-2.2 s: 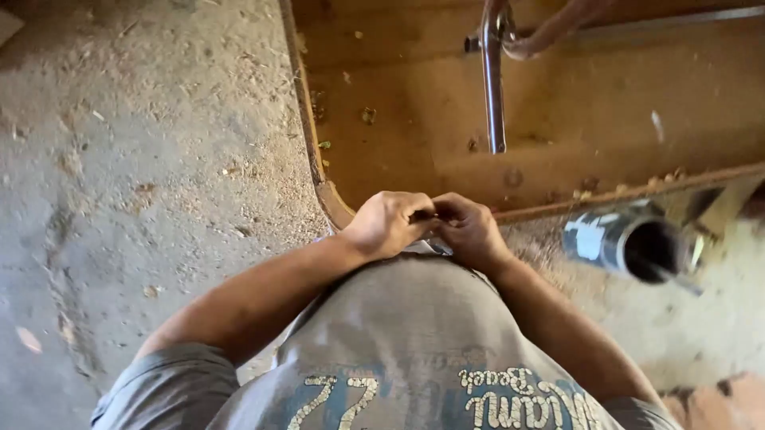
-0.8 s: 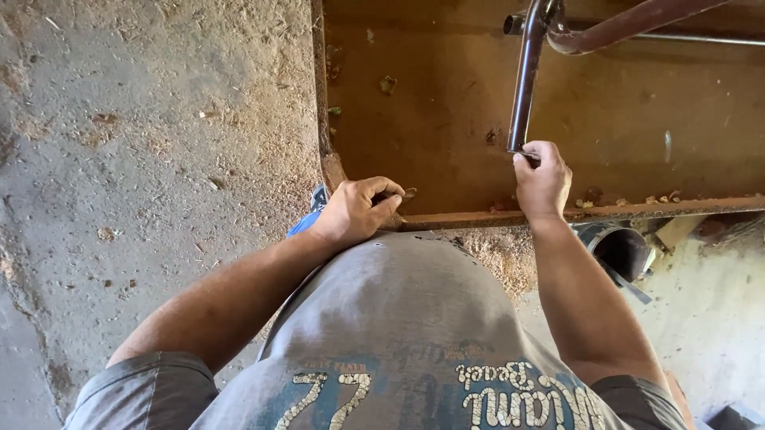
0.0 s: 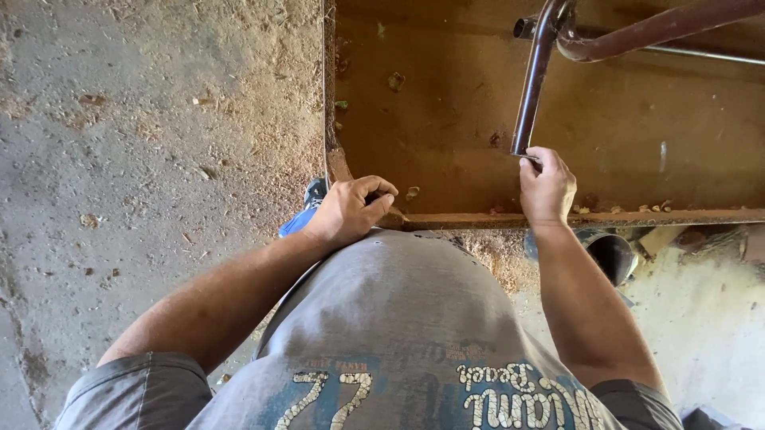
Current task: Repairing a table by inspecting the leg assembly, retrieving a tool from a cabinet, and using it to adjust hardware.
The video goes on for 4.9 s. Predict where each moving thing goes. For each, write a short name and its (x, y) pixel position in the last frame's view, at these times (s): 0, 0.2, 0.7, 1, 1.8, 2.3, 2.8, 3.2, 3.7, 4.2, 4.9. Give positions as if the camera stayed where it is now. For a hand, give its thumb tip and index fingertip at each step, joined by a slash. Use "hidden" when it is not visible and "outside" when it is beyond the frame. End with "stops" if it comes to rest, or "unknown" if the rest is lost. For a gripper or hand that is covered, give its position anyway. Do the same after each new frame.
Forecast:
long metal screw: (526, 156) (527, 156) (524, 156) (524, 156) (524, 156) (525, 155) (526, 156) (526, 156) (482, 178) (447, 231) (455, 234)
left hand: (388, 198)/(395, 195) (387, 199)/(395, 196) (383, 201)/(392, 198) (382, 201)/(391, 198) (381, 202)/(389, 197) (379, 201)/(387, 195) (377, 201)/(387, 196) (377, 202)/(387, 197) (401, 209)/(404, 195) (437, 245)/(440, 227) (433, 237)/(437, 231)
right hand: (522, 161)/(528, 152) (524, 160)/(529, 152) (523, 159)/(526, 153) (522, 159)/(526, 154) (523, 160)/(527, 155) (527, 162)/(529, 154) (529, 161)/(529, 155) (526, 161)/(526, 155) (495, 183)/(492, 177) (454, 235)/(452, 225) (449, 239)/(449, 229)

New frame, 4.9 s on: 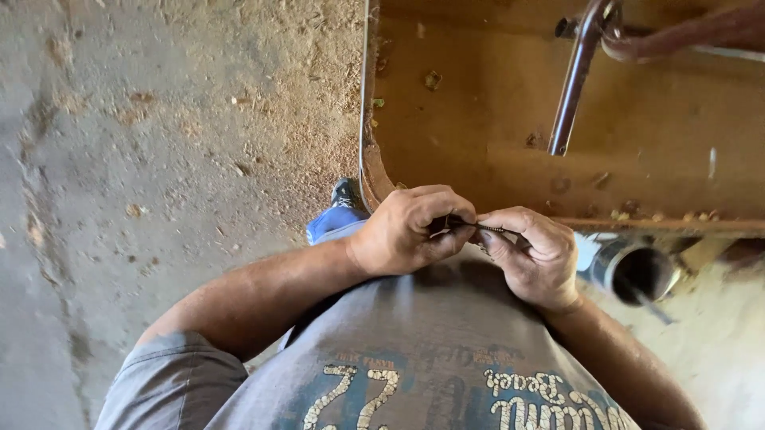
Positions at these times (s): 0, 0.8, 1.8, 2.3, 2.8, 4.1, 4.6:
long metal screw: (490, 228) (505, 245) (476, 236) (474, 232) (475, 236) (473, 234) (487, 224)
left hand: (468, 229)/(473, 223) (503, 249)/(507, 247) (472, 232)/(476, 235) (472, 228)/(476, 231) (471, 226)/(475, 229) (469, 223)/(473, 227) (482, 223)/(486, 223)
right hand: (483, 234)/(484, 224) (494, 247)/(501, 241) (466, 240)/(474, 236) (468, 241)/(475, 232) (446, 258)/(467, 253) (465, 241)/(476, 239) (486, 234)/(493, 231)

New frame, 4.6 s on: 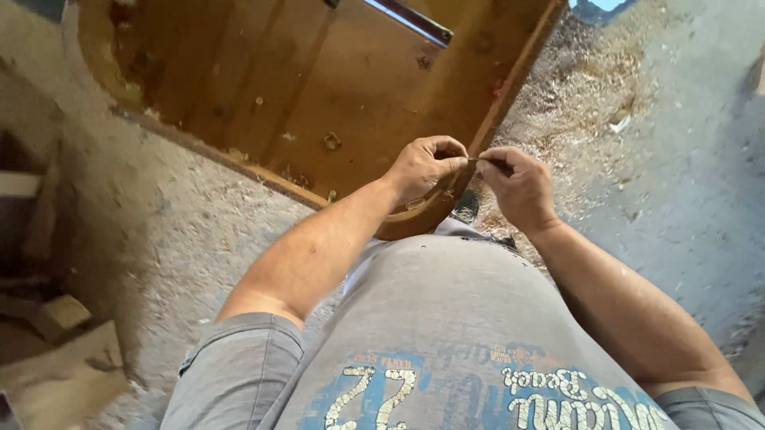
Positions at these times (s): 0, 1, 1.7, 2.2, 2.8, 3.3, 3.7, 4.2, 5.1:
long metal screw: (472, 159) (447, 43) (452, 40) (456, 38) (457, 39) (476, 106) (473, 162) stops
left hand: (467, 165)/(470, 160) (388, 160)/(400, 164) (386, 168)/(399, 169) (385, 171)/(400, 170) (385, 172)/(400, 169) (402, 178)/(415, 171) (444, 161)/(450, 159) (467, 173)/(472, 169) (463, 167)/(468, 165)
right hand: (482, 163)/(483, 154) (454, 37)/(449, 37) (455, 37)/(454, 39) (456, 41)/(456, 37) (459, 43)/(458, 39) (487, 115)/(484, 115) (482, 167)/(483, 165) (477, 172)/(479, 168) (476, 176)/(481, 166)

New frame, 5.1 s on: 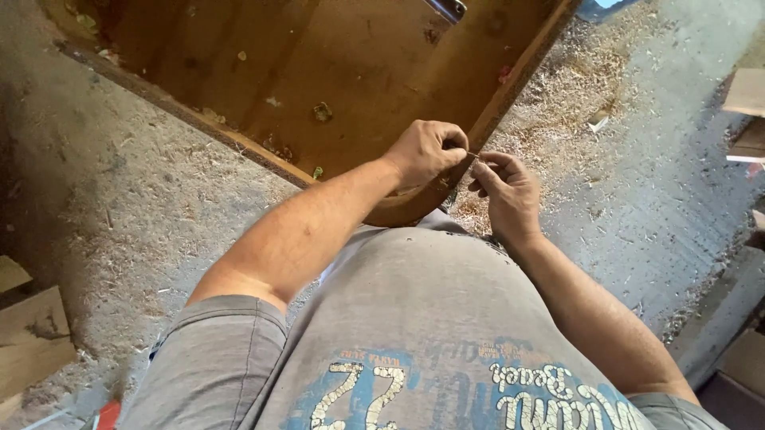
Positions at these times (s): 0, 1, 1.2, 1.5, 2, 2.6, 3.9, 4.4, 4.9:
long metal screw: (472, 155) (470, 157) (472, 157) (448, 131) (417, 104) (415, 122) (423, 145) stops
left hand: (463, 154)/(468, 152) (461, 155)/(466, 156) (460, 158)/(465, 159) (440, 139)/(443, 139) (402, 83)/(402, 100) (301, 96)/(360, 81) (353, 150)/(365, 138) stops
right hand: (475, 165)/(480, 155) (476, 193)/(482, 162) (471, 193)/(481, 160) (473, 196)/(481, 167) (499, 164)/(496, 147) (436, 133)/(432, 118) outside (466, 23)/(464, 16) (467, 21)/(465, 16)

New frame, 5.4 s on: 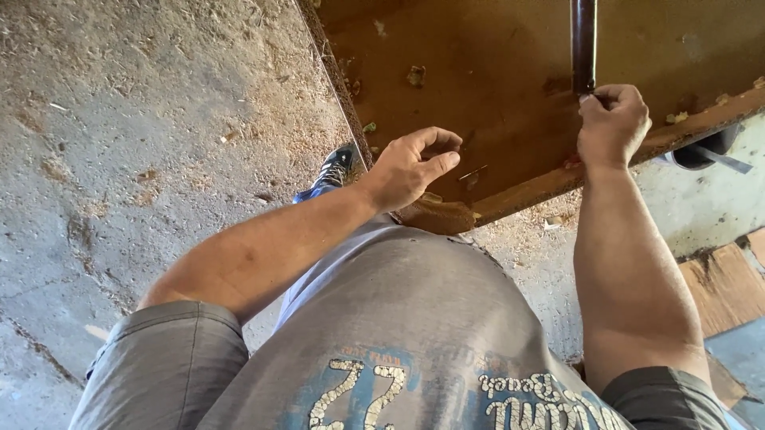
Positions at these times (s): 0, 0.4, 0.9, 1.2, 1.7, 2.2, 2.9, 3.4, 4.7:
small metal screw: (585, 97) (586, 96) (560, 150) (521, 182) (499, 214) (477, 218) (563, 156) (586, 96) (586, 96)
left hand: (457, 155)/(462, 146) (456, 159)/(461, 149) (484, 164)/(492, 154) (513, 183)/(525, 172) (498, 216)/(507, 208) (474, 219)/(481, 209) (491, 212)/(499, 200) (443, 191)/(458, 187) (430, 193)/(450, 195)
right hand: (589, 102)/(592, 96) (591, 108)/(592, 99) (596, 147)/(591, 146) (536, 182)/(533, 172) (478, 213)/(477, 208) (475, 226)/(473, 218) (575, 172)/(576, 172) (596, 99)/(595, 103) (593, 97)/(593, 101)

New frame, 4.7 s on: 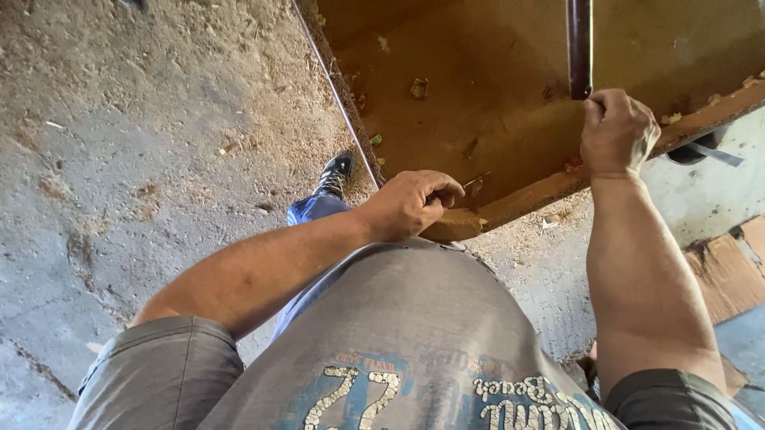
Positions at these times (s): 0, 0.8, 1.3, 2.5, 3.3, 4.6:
small metal screw: (586, 99) (542, 217) (547, 230) hidden hidden hidden
left hand: (441, 202)/(460, 203) (548, 228)/(554, 221) (539, 226)/(544, 227) (531, 243)/(527, 243) (589, 340)/(595, 312) (477, 276)/(483, 264)
right hand: (592, 100)/(592, 104) (531, 221)/(540, 217) (550, 244)/(558, 231) (506, 271)/(525, 253) (567, 321)/(570, 313) (570, 211)/(580, 196)

